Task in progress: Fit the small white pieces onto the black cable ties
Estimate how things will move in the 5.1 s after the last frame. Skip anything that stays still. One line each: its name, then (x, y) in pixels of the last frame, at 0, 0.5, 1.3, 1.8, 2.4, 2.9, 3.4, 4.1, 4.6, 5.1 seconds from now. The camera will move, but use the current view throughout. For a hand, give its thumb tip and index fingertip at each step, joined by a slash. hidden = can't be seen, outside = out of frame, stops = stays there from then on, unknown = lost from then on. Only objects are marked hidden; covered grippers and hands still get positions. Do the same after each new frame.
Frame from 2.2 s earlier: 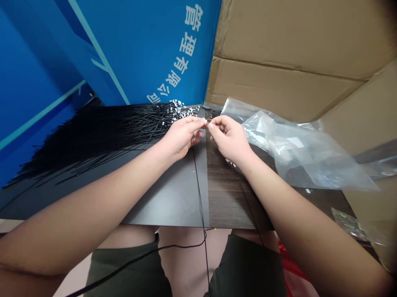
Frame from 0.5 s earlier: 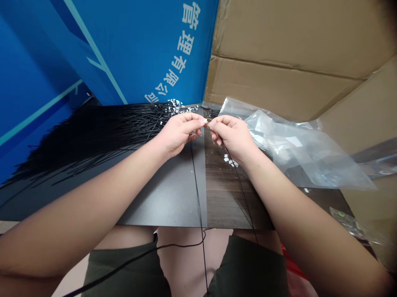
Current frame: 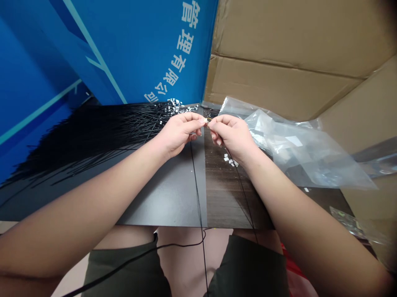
black cable tie: (244, 194) (245, 193) (246, 193) (244, 193) (238, 199) (211, 203) (207, 204) (204, 204) stops
left hand: (210, 122)/(205, 125) (209, 123)/(204, 126) (210, 127)/(205, 128) (206, 126)/(204, 129) (207, 128)/(203, 133) (209, 127)/(206, 130) (207, 127)/(205, 129) (207, 128)/(206, 132) (207, 128)/(206, 131) (206, 128)/(203, 134)
right hand: (209, 126)/(211, 129) (209, 127)/(211, 129) (210, 129)/(211, 130) (206, 128)/(209, 131) (207, 129)/(202, 129) (211, 122)/(207, 122) (210, 123)/(207, 124) (212, 123)/(210, 127) stops

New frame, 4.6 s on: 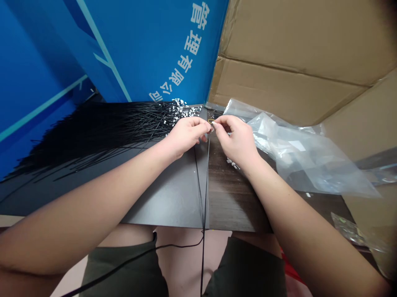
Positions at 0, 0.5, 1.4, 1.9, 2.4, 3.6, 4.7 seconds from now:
left hand: (212, 130)/(211, 132) (211, 130)/(208, 135) (208, 132)/(207, 136) (209, 133)/(208, 136) (211, 130)/(210, 132) (213, 128)/(212, 130) (219, 122)/(215, 129)

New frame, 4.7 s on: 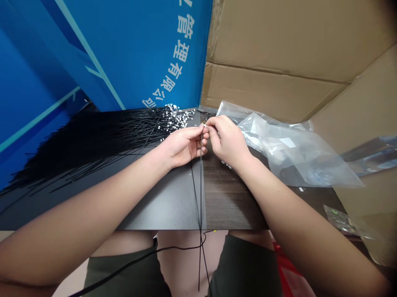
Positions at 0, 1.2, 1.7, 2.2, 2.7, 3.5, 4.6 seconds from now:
left hand: (209, 125)/(207, 132) (209, 129)/(205, 134) (204, 132)/(204, 135) (201, 134)/(202, 137) (204, 132)/(203, 138) (200, 134)/(201, 138) (204, 131)/(202, 136)

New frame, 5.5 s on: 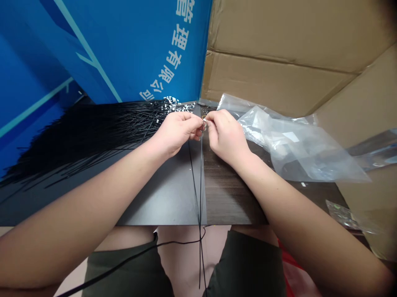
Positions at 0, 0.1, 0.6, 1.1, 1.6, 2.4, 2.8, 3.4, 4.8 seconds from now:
black cable tie: (196, 199) (196, 199) (196, 199) (196, 200) (196, 200) (196, 201) (195, 203) (185, 202) (159, 212)
black cable tie: (201, 205) (201, 205) (199, 205) (199, 205) (200, 204) (199, 206) (200, 206) (186, 204) (157, 212)
small white plastic piece: (205, 120) (205, 120) (204, 121) (204, 122) (205, 119) (204, 120) (207, 117) (211, 114) hidden
left hand: (205, 125)/(202, 129) (204, 126)/(201, 129) (201, 127)/(200, 130) (202, 127)/(200, 132) (204, 125)/(204, 129) (201, 127)/(202, 130) (209, 123)/(206, 128) (207, 125)/(206, 130) (177, 155)/(162, 162)
right hand: (211, 125)/(205, 126) (211, 125)/(205, 126) (209, 125)/(204, 127) (210, 125)/(203, 127) (212, 124)/(204, 125) (211, 125)/(203, 126) (213, 121)/(207, 123) (216, 117)/(211, 119) (235, 111)/(233, 116)

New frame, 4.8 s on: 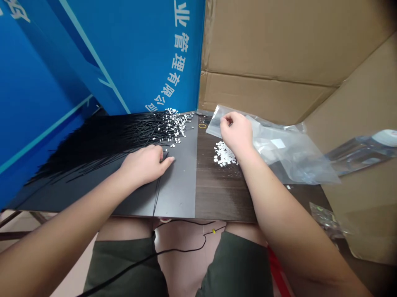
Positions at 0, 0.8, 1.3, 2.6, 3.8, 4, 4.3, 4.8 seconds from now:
black cable tie: (154, 206) (168, 189) (177, 186) (189, 189) (218, 184) (217, 184) (216, 184) (211, 199)
left hand: (174, 159)/(161, 164) (199, 125)/(194, 129) (205, 130)/(200, 136) (215, 140)/(216, 150) (215, 147)/(213, 149) (216, 147)/(217, 145) (215, 148)/(215, 146) (202, 128)/(197, 131)
right hand: (225, 121)/(223, 125) (200, 118)/(201, 126) (200, 122)/(200, 122) (209, 113)/(207, 116) (220, 110)/(217, 113) (221, 110)/(218, 112) (216, 110)/(215, 114) (199, 127)/(200, 131)

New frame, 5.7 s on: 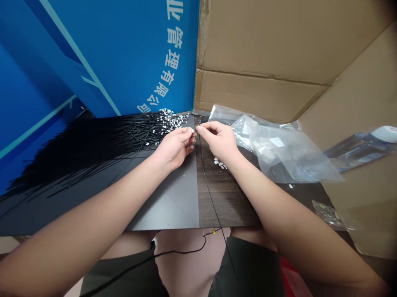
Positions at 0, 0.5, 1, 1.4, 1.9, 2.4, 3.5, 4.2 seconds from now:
black cable tie: (213, 205) (213, 203) (214, 204) (215, 204) (213, 201) (213, 209) (226, 199) (227, 200)
right hand: (198, 128)/(197, 132) (198, 130)/(196, 133) (196, 132)/(194, 135) (198, 130)/(197, 134) (200, 127)/(199, 130) (188, 137)/(193, 143) stops

